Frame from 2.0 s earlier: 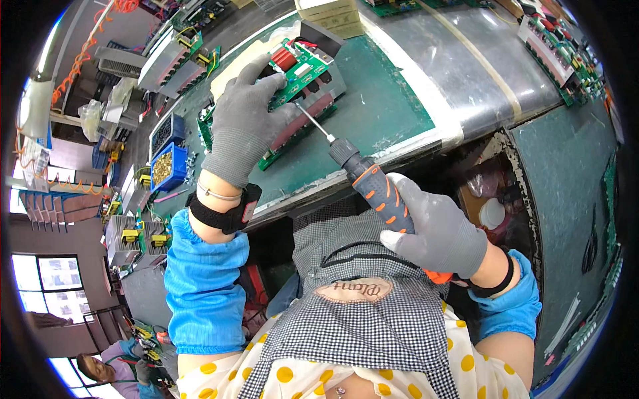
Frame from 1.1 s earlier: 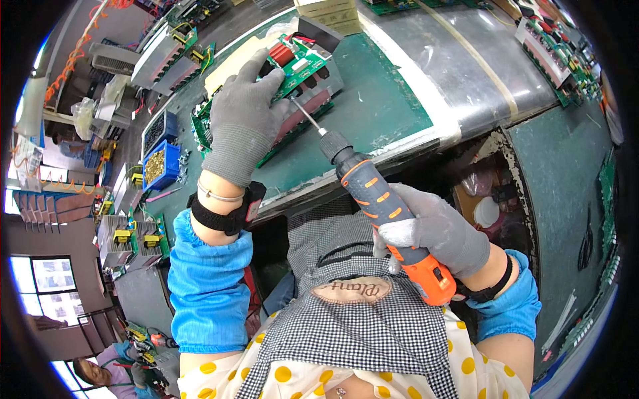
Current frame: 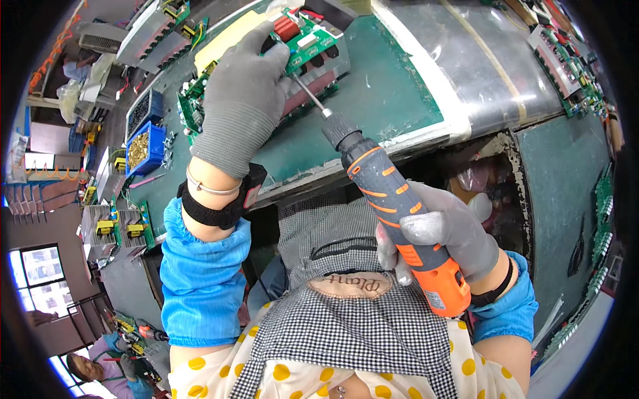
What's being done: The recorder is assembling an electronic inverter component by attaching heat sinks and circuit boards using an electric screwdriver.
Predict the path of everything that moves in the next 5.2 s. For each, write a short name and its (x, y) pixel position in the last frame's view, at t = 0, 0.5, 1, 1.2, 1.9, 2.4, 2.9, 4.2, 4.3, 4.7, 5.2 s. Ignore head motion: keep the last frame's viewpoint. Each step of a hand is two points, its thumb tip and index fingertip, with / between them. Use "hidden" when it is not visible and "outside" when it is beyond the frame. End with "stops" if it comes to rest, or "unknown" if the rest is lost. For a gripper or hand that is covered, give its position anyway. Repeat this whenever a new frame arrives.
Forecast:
orange and gray electric screwdriver: (397, 207) (402, 204) (455, 165) (461, 103) (429, 90) stops
green inverter assembly with red capacitors: (288, 65) (288, 64) (267, 75) (267, 75) (260, 72) outside (544, 64) (562, 48) (555, 45) (565, 48) (565, 48)
left hand: (281, 76)/(287, 44) (281, 81)/(283, 48) (259, 102)/(250, 55) (185, 120)/(162, 85) (181, 116)/(207, 96) (206, 32)/(280, 4) (501, 87)/(508, 97) (213, 123)/(240, 101) (213, 120)/(241, 97) (192, 146)/(211, 116) (70, 281)/(69, 261)
right hand: (408, 230)/(377, 214) (412, 229)/(376, 206) (455, 188)/(441, 162) (454, 115)/(451, 101) (336, 22)/(332, 18) outside (542, 47)/(541, 36) (548, 79)/(549, 73) (552, 82)/(553, 79) (550, 77)/(558, 66) (79, 101)/(100, 101)

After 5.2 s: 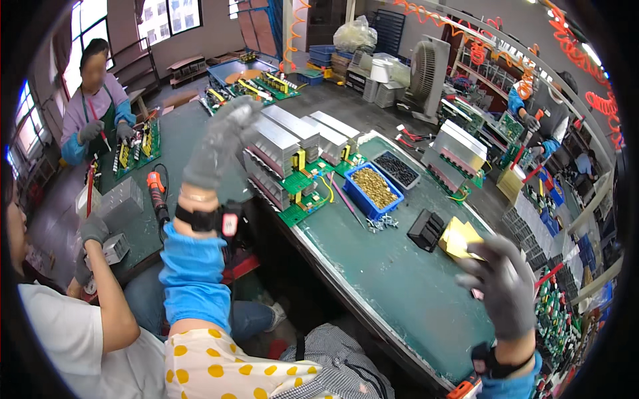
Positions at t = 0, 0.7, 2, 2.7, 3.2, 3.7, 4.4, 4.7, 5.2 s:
circuit board with twin silver heat sinks: (282, 145) (280, 139) (462, 319) (442, 315) (442, 314) (457, 305) stops
long red-handled brush: (547, 275) (547, 275) (547, 275) (557, 266) (568, 322) (548, 303) (520, 323) (520, 323) (549, 311)
left hand: (239, 109)/(255, 102) (250, 99)/(254, 114) (420, 333)/(444, 270) (391, 324)/(427, 282) (396, 326)/(422, 279) (430, 308)/(421, 296) (433, 301)/(416, 297) (434, 301)/(415, 302) (431, 304)/(416, 302)
right hand: (506, 256)/(485, 237) (330, 129)/(318, 138) (513, 325)/(513, 306) (537, 272)/(545, 263) (570, 296)/(577, 289) (535, 291)/(533, 290) (515, 307)/(523, 297) (517, 308)/(526, 299) (528, 304)/(539, 290)

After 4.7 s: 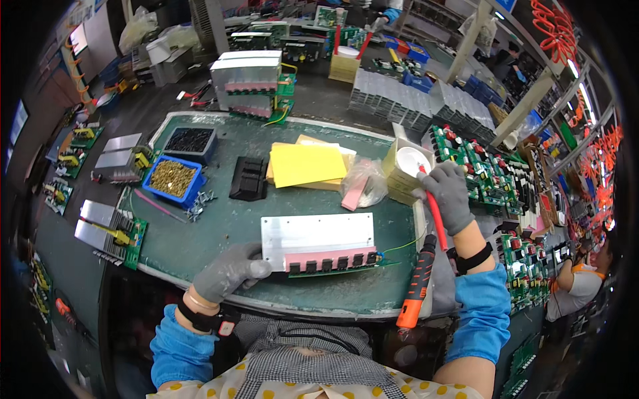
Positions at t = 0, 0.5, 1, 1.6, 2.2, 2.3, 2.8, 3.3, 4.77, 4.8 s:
long red-handled brush: (433, 206) (435, 219) (363, 236) (401, 233) (455, 228) (456, 231) (371, 255) (395, 264) (444, 235) (445, 235)
right hand: (416, 193)/(422, 178) (397, 218)/(408, 188) (305, 242)/(313, 221) (326, 238)/(337, 226) (395, 228)/(404, 219) (395, 230)/(403, 219) (300, 249)/(310, 232) (333, 243)/(338, 235) (381, 231)/(387, 225) (385, 230)/(391, 224)

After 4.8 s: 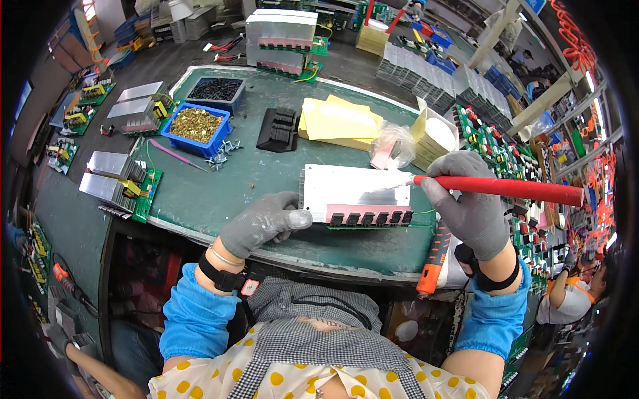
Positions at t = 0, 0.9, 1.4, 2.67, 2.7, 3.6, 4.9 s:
circuit board with twin silver heat sinks: (357, 197) (356, 202) (355, 205) (364, 227) (366, 226) (373, 249) (374, 249)
long red-handled brush: (489, 187) (489, 197) (517, 196) (461, 167) (460, 170) (464, 179) (448, 157)
right hand: (428, 183)/(434, 177) (423, 190)/(430, 182) (479, 187)/(481, 180) (449, 151)/(448, 142) (448, 152)/(448, 143) (437, 183)/(428, 185) (411, 174)/(409, 181)

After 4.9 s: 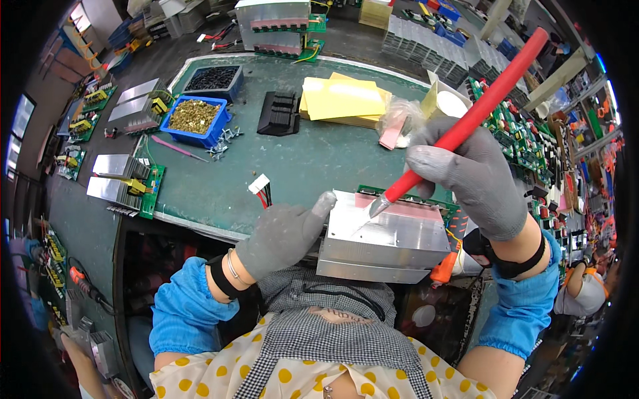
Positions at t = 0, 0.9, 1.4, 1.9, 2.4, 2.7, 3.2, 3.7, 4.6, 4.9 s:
long red-handled brush: (458, 134) (478, 128) (446, 119) (480, 128) (467, 128) (486, 140) (507, 198) (491, 219) (525, 202) (501, 170)
right hand: (414, 154)/(414, 162) (438, 160)/(440, 166) (404, 162)/(408, 171) (444, 176)/(450, 180) (444, 170)/(444, 177) (463, 180)/(467, 187) (504, 213)/(487, 187) (510, 234)/(477, 218) (525, 209)/(502, 218) (492, 165)/(466, 181)

